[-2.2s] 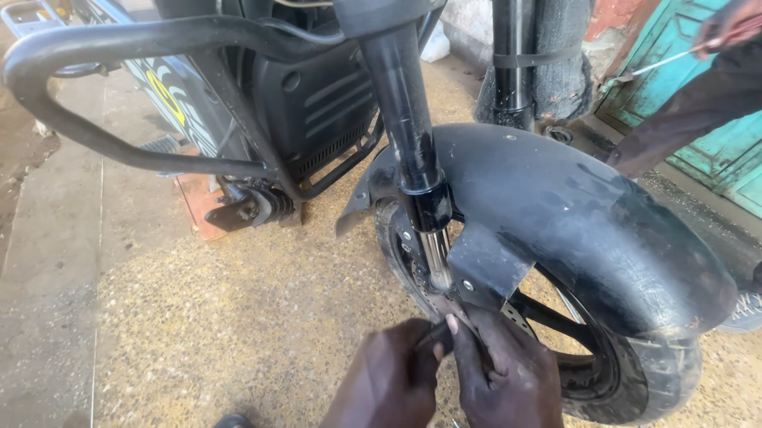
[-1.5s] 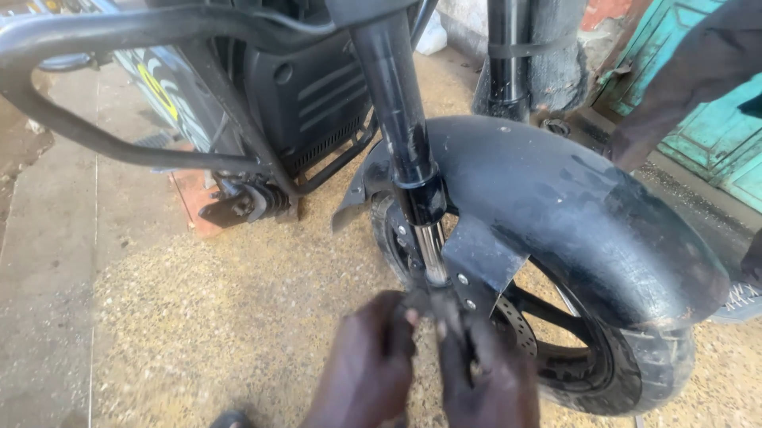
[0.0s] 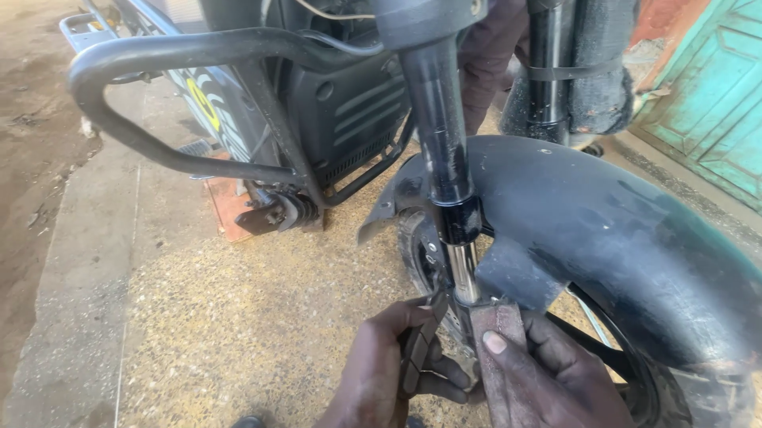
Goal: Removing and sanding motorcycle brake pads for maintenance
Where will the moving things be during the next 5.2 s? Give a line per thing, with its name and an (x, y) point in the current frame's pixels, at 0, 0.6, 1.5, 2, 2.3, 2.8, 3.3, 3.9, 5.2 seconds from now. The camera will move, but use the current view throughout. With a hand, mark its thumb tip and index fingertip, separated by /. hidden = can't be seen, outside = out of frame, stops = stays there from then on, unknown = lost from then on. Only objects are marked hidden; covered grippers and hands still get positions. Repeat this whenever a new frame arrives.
dark curved brake pad: (418, 347) (401, 339) (431, 356) (423, 353) (424, 360) (427, 364) (380, 329) (402, 353) (410, 356)
folded reddish-brown sandpaper: (498, 351) (471, 365) (455, 384) (452, 394) (452, 396) (456, 388) (440, 393) (443, 403) (449, 413)
left hand: (428, 316)/(463, 308) (400, 301)/(435, 292) (419, 302)/(432, 300) (415, 296)/(434, 307) (416, 307)/(436, 316) (423, 310)/(435, 318) (395, 264)/(419, 276) (386, 291)/(451, 306) (392, 292)/(451, 308)
right hand: (492, 340)/(477, 314) (453, 375)/(450, 322) (444, 373)/(428, 351) (451, 372)/(425, 365) (451, 364)/(428, 361) (445, 373)/(428, 362) (442, 378)/(431, 368) (430, 403)/(437, 380) (425, 414)/(432, 404)

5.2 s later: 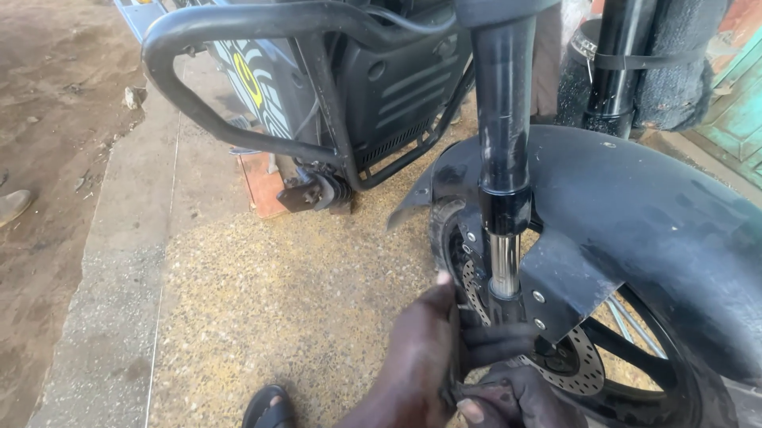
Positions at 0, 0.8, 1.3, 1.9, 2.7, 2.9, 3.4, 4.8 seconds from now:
dark curved brake pad: (454, 339) (467, 348) (445, 333) (463, 305) (482, 337) (489, 322) (496, 323) (487, 331)
folded reddish-brown sandpaper: (488, 398) (481, 393) (518, 365) (538, 364) (553, 350) (562, 333) (538, 328) (512, 331)
left hand: (438, 275)/(498, 295) (456, 302)/(489, 322) (444, 266)/(487, 266) (427, 245)/(466, 270) (496, 315)/(497, 370) (492, 316)/(495, 362) (504, 320)/(515, 324) (480, 284)/(491, 372)
right hand: (464, 397)/(469, 389) (459, 398)/(468, 396) (505, 340)/(500, 350) (489, 367)/(502, 372) (517, 351)/(533, 316) (532, 330)/(534, 290) (542, 323)/(520, 299) (503, 366)/(503, 311)

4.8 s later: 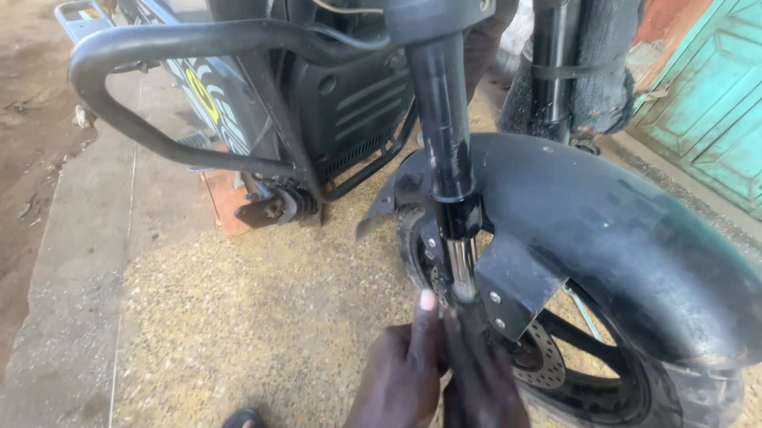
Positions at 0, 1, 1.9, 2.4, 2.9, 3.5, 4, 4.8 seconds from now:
dark curved brake pad: (441, 333) (458, 335) (440, 321) (441, 322) (432, 321) (422, 316) (435, 333) (425, 335)
folded reddish-brown sandpaper: (467, 331) (497, 322) (506, 331) (505, 351) (476, 362) (483, 359) (499, 344) (488, 358)
left hand: (431, 287)/(447, 373) (473, 317)/(481, 358) (456, 317)/(466, 332) (470, 336)/(471, 330) (477, 351)/(472, 339) (469, 333)/(466, 320) (451, 337)/(444, 345) (427, 350)/(439, 365)
right hand: (460, 366)/(458, 311) (497, 323)/(498, 300) (499, 316)/(489, 316) (508, 328)/(496, 308) (500, 338)/(492, 323) (467, 355)/(440, 312) (483, 332)/(473, 310) (461, 342)/(450, 327)

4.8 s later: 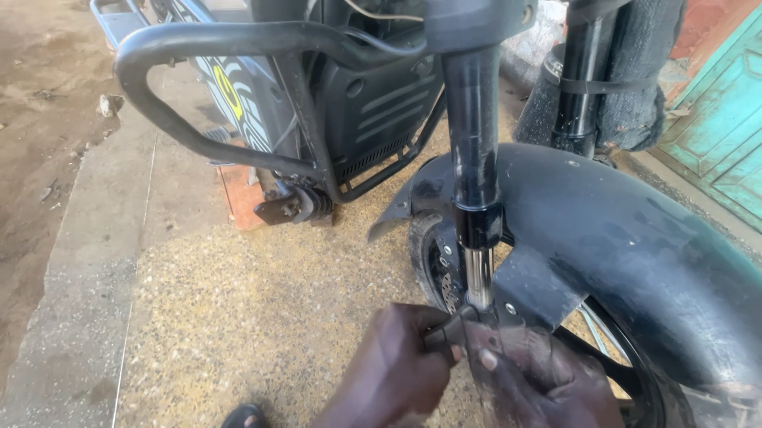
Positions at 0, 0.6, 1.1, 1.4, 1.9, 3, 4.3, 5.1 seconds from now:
dark curved brake pad: (442, 336) (445, 334) (436, 337) (443, 337) (452, 351) (453, 360) (445, 306) (448, 332)
left hand: (443, 351)/(455, 366) (435, 359)/(472, 366) (427, 359)/(436, 366) (430, 369)/(462, 372) (431, 367)/(455, 379) (434, 371)/(458, 382) (387, 261)/(457, 289) (442, 312)/(477, 331)
right hand: (478, 346)/(466, 330) (480, 347)/(471, 324) (470, 339)/(457, 331) (478, 347)/(470, 320) (476, 347)/(464, 324) (479, 346)/(467, 321) (474, 348)/(461, 334) (486, 340)/(470, 311)

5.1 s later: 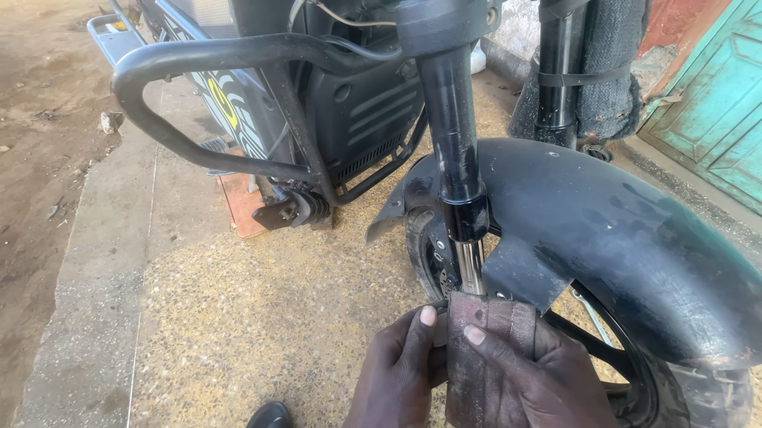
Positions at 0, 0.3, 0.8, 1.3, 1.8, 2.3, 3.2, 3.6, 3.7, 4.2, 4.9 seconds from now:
dark curved brake pad: (438, 326) (440, 326) (457, 327) (452, 323) (459, 331) (441, 323) (445, 343) (432, 318) (436, 318) (442, 325) (440, 323)
folded reddish-brown sandpaper: (488, 359) (490, 356) (509, 341) (500, 359) (513, 346) (495, 356) (504, 348) (504, 353) (506, 351) (500, 348) (494, 350)
left hand: (432, 307)/(467, 324) (447, 310)/(474, 334) (460, 319)/(467, 357) (452, 313)/(472, 342) (456, 324)/(479, 337) (441, 311)/(465, 328) (451, 331)/(472, 350) (414, 301)/(438, 305) (417, 301)/(441, 306) (430, 303)/(458, 313) (447, 312)/(462, 318)
right hand: (473, 331)/(459, 305) (470, 328)/(460, 300) (489, 316)/(486, 296) (492, 309)/(488, 291) (486, 319)/(482, 299) (465, 324)/(462, 293) (480, 313)/(486, 290) (483, 323)/(481, 304) (488, 317)/(488, 297) (481, 315)/(476, 301) (476, 310)/(478, 292)

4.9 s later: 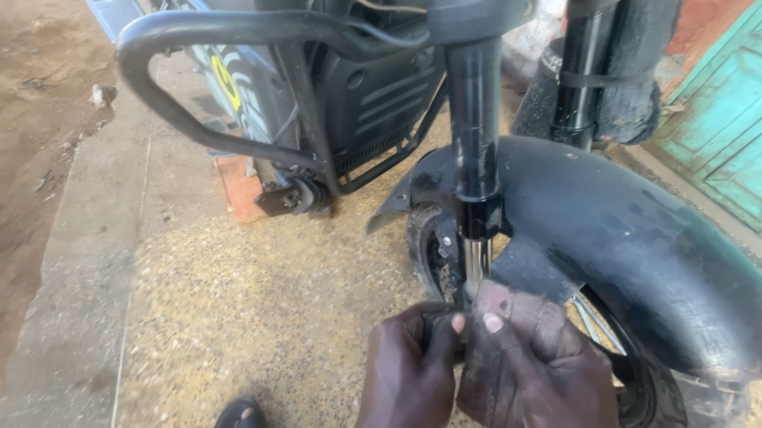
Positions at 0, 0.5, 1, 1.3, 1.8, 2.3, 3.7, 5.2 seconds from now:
dark curved brake pad: (452, 323) (454, 333) (442, 317) (440, 320) (454, 330) (456, 335) (454, 340) (439, 301)
folded reddish-brown sandpaper: (507, 353) (521, 349) (505, 356) (502, 360) (520, 348) (531, 340) (516, 349) (467, 372)
left hand: (461, 313)/(474, 319) (465, 330)/(473, 353) (457, 303)/(470, 313) (456, 313)/(468, 323) (464, 326)/(476, 338) (467, 328)/(473, 359) (464, 334)/(464, 367) (427, 291)/(442, 302)
right hand: (491, 312)/(492, 293) (494, 317)/(491, 293) (488, 308)/(488, 285) (480, 325)/(479, 296) (491, 321)/(493, 294) (508, 308)/(509, 290) (498, 319)/(501, 298) (443, 352)/(438, 332)

